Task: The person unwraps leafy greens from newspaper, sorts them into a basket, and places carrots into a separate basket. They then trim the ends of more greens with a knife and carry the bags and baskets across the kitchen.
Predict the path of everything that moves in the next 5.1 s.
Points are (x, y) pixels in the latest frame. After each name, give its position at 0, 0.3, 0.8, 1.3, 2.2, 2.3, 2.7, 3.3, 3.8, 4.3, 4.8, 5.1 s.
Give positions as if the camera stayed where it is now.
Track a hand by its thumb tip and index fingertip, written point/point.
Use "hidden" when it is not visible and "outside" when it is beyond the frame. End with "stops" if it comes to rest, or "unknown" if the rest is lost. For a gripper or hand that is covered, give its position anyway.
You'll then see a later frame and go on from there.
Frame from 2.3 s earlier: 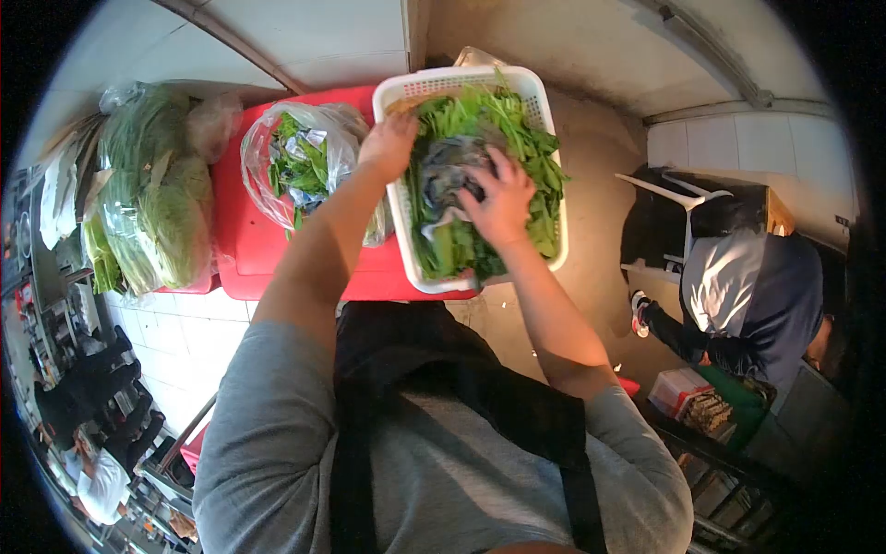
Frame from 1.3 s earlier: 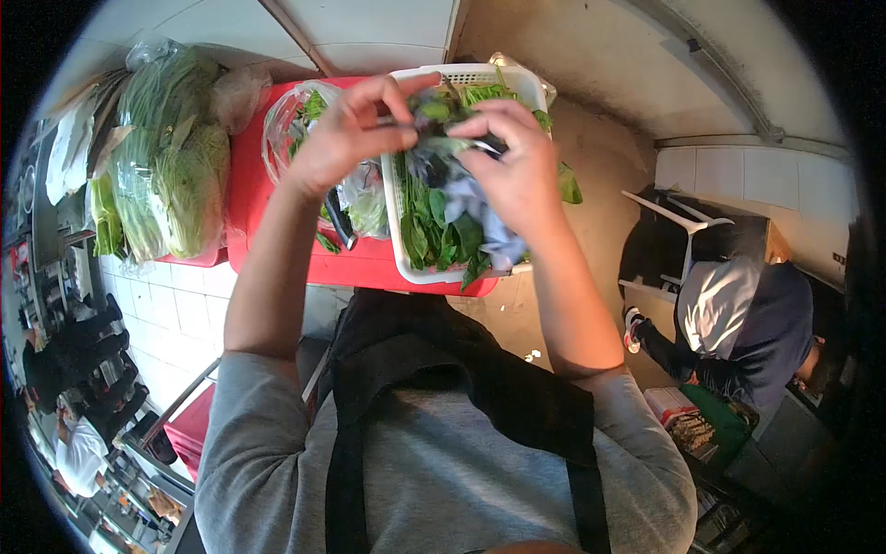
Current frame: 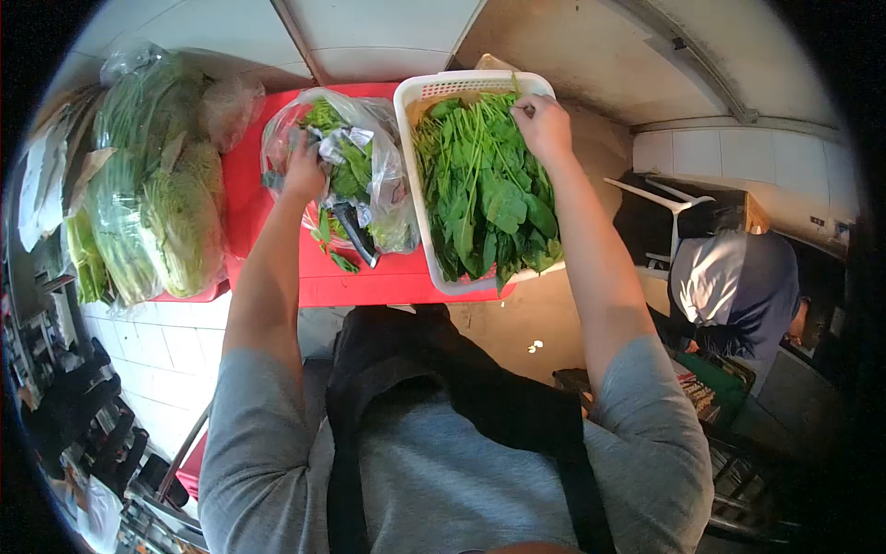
left hand: (315, 159)/(316, 136) (303, 135)/(293, 104) (287, 206)/(266, 184) (389, 215)/(377, 176) (487, 213)/(491, 180) (471, 209)/(471, 176) (508, 208)/(511, 167) (475, 209)/(454, 173) (444, 202)/(421, 165) (440, 211)/(436, 171) stops
right hand: (514, 112)/(521, 106) (521, 105)/(523, 108) (363, 110)/(369, 94) (545, 159)/(553, 143) (523, 190)/(535, 156) (541, 183)/(551, 152) (517, 201)/(529, 150) (536, 199)/(549, 164) (519, 210)/(518, 184) (509, 156)/(523, 145) (573, 135)/(564, 134) (549, 148)/(554, 148)

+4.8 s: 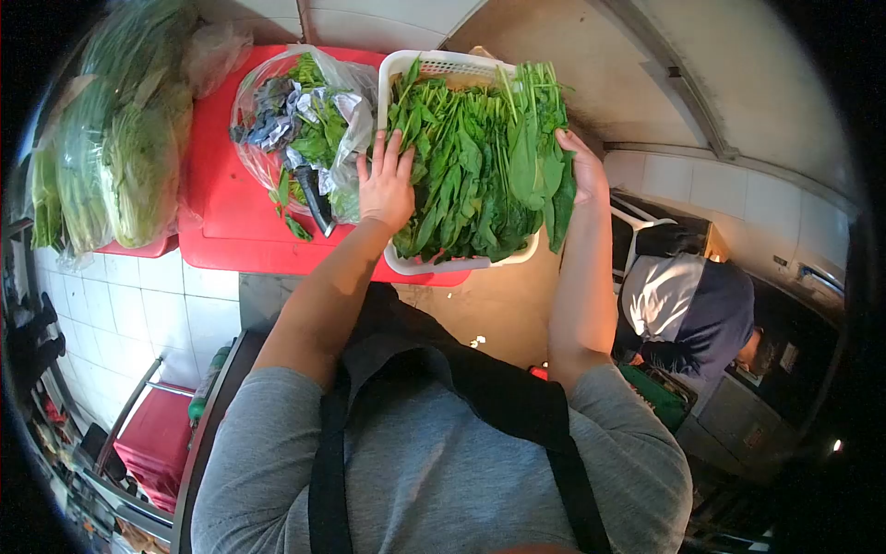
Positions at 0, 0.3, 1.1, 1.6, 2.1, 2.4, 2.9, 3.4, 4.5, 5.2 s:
left hand: (406, 186)/(410, 147) (407, 186)/(410, 147) (447, 198)/(446, 171) (476, 176)/(456, 161) (446, 169)/(445, 151) (435, 169)/(434, 158) (408, 146)/(414, 129) (322, 126)/(318, 93) (417, 193)/(417, 156) (471, 193)/(496, 170)
right hand: (556, 130)/(546, 128) (528, 139)/(533, 140) (545, 137)/(537, 129) (508, 149)/(507, 139) (482, 167)/(479, 156) (471, 179)/(472, 169) (464, 178)/(466, 160) (500, 153)/(505, 139) (517, 166)/(534, 138) (474, 209)/(492, 178)

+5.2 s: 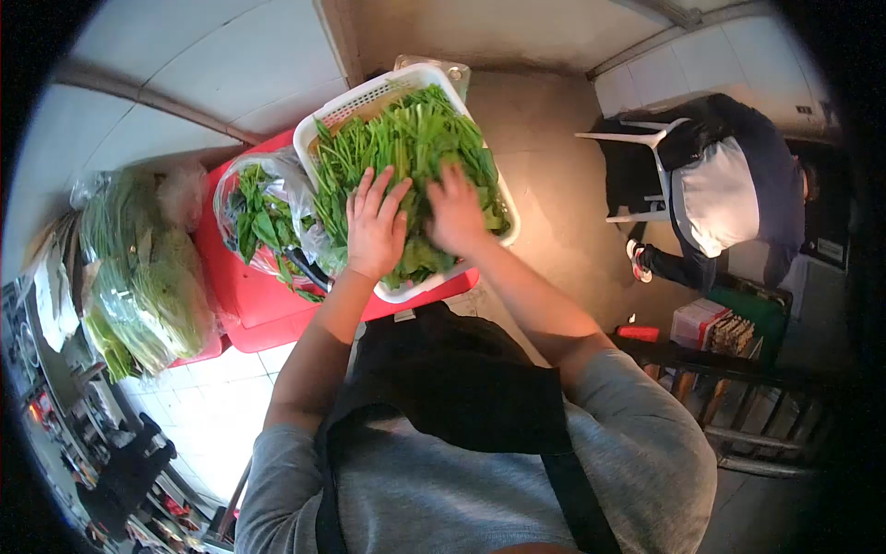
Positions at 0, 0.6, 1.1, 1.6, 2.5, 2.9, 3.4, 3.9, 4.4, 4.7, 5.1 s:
large white plastic basket: (406, 180) (406, 180) (406, 180) (391, 182) (436, 300) (439, 338) (432, 354) (347, 318) (325, 307) (324, 319) (305, 359)
pile of leafy greens: (408, 183) (405, 180) (398, 192) (392, 196) (446, 348) (456, 395) (447, 415) (349, 368) (337, 349) (342, 356) (324, 393)
left hand: (400, 214)/(407, 182) (431, 216)/(434, 177) (348, 290)/(337, 274) (368, 283)/(369, 276) (385, 214)/(396, 198) (336, 273)/(350, 253) outside (199, 422)/(201, 409) (181, 446)/(180, 441) (294, 464)/(280, 472) (334, 443)/(301, 451)
right hand: (429, 219)/(432, 183) (427, 179)/(429, 153) (515, 177)/(545, 160) (426, 254)/(424, 248) (491, 390)/(492, 380) (503, 413)/(502, 396) (498, 423)/(500, 412) (464, 401)/(466, 381) (456, 361)/(448, 340) (444, 349)/(428, 331) (406, 341)/(393, 330)

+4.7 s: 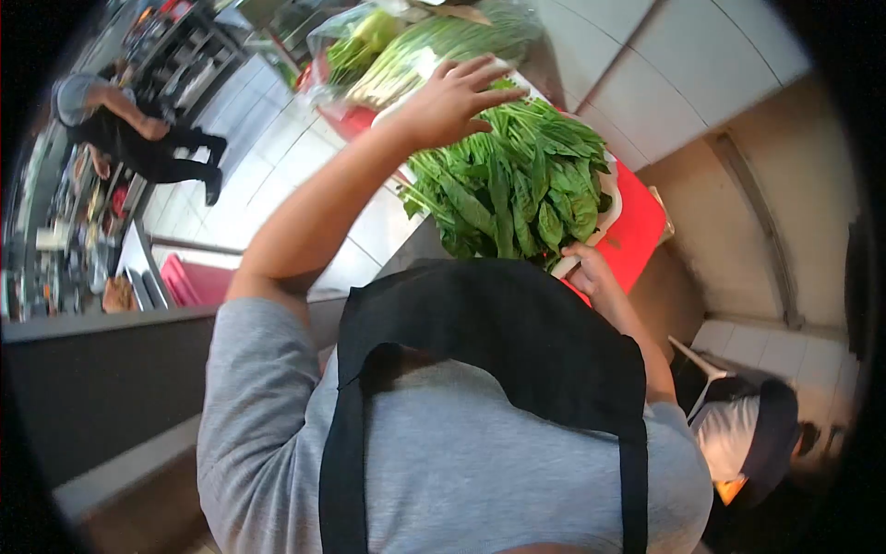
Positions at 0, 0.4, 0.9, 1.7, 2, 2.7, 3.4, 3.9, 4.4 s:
large white plastic basket: (498, 173) (481, 166) (450, 138) (285, 77) (225, 73) (175, 60) (166, 28) outside outside
pile of leafy greens: (508, 181) (492, 167) (454, 138) (290, 76) (229, 71) (181, 57) (169, 26) outside outside
left hand: (490, 120)/(523, 91) (451, 194)/(402, 181) (452, 159)/(405, 142) (259, 120)/(229, 124) (221, 100)/(209, 106) (138, 89)/(147, 96) (143, 64)/(148, 61) (160, 27)/(167, 25) outside
right hand: (564, 249)/(557, 237) (551, 218)/(545, 209) (504, 185)/(498, 176) (341, 93)/(338, 94) (278, 72)/(276, 75) (219, 37)/(217, 40) (160, 6)/(156, 2) outside outside

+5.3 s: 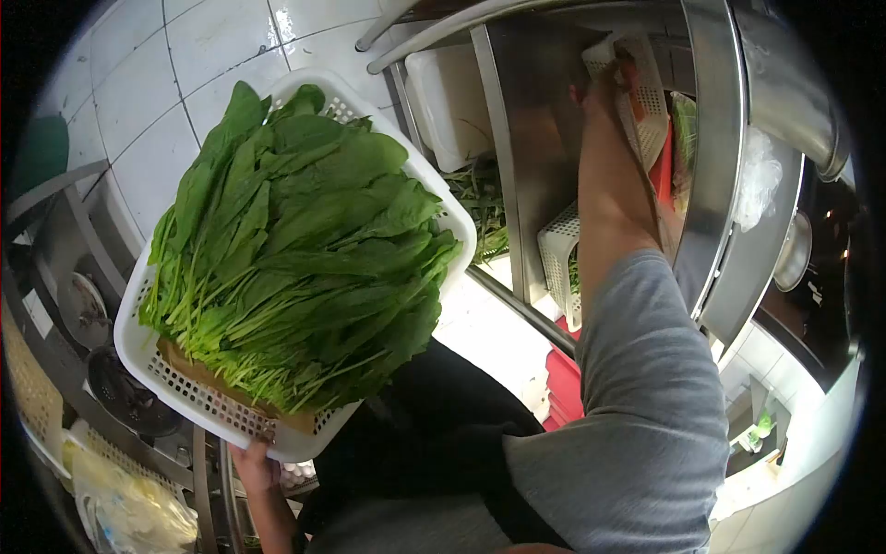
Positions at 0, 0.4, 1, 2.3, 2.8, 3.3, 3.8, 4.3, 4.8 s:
large white plastic basket: (293, 263) (299, 268) (368, 308) hidden hidden hidden hidden hidden hidden
pile of leafy greens: (298, 251) (301, 254) (375, 290) hidden hidden hidden hidden hidden hidden
small white basket with carrots: (627, 97) (600, 96) (477, 312) (443, 360) (514, 413) (566, 429) (603, 397) (687, 330) (710, 289)
left hand: (263, 437)/(237, 407) (275, 444)/(246, 409) (325, 470)/(289, 436) (545, 256)/(529, 219) (539, 448)/(536, 425) (615, 428)/(614, 408) (683, 390)/(687, 383) (702, 326)/(702, 311) (725, 280)/(724, 274)
right hand: (608, 62)/(596, 72) (590, 135)/(577, 130) (491, 346)/(492, 311) (455, 409)/(463, 385) (494, 450)/(500, 436) (551, 451)/(552, 443) (588, 413)/(587, 412) (676, 349)/(675, 342) (703, 309)/(702, 305)

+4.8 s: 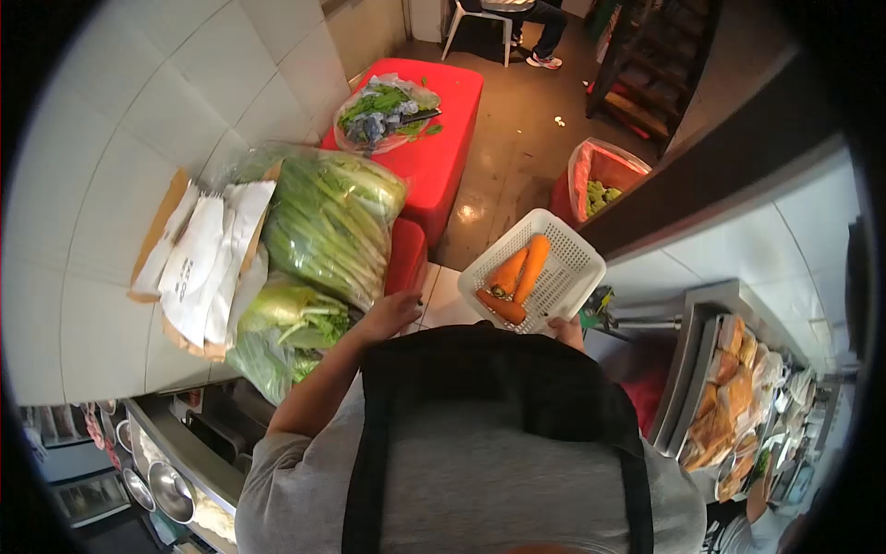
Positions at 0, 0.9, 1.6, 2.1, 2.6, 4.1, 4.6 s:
small white basket with carrots: (532, 274) (510, 87) (464, 38) (393, 59) stops
black-handled kitchen knife: (414, 118) (414, 118) (414, 118) (414, 118) (414, 118) (415, 106) (431, 59)
left hand: (417, 315)/(420, 299) (438, 121)/(434, 124) (431, 90)/(431, 86) (372, 127)/(363, 130) (416, 135)/(407, 141) (384, 127)/(381, 130) (378, 115)/(376, 118)
right hand: (553, 323)/(563, 306) (545, 108)/(541, 102) (499, 43)/(490, 39) (417, 54)/(413, 56) (455, 86)/(454, 85) (439, 100)/(419, 102) (454, 39)/(440, 48)

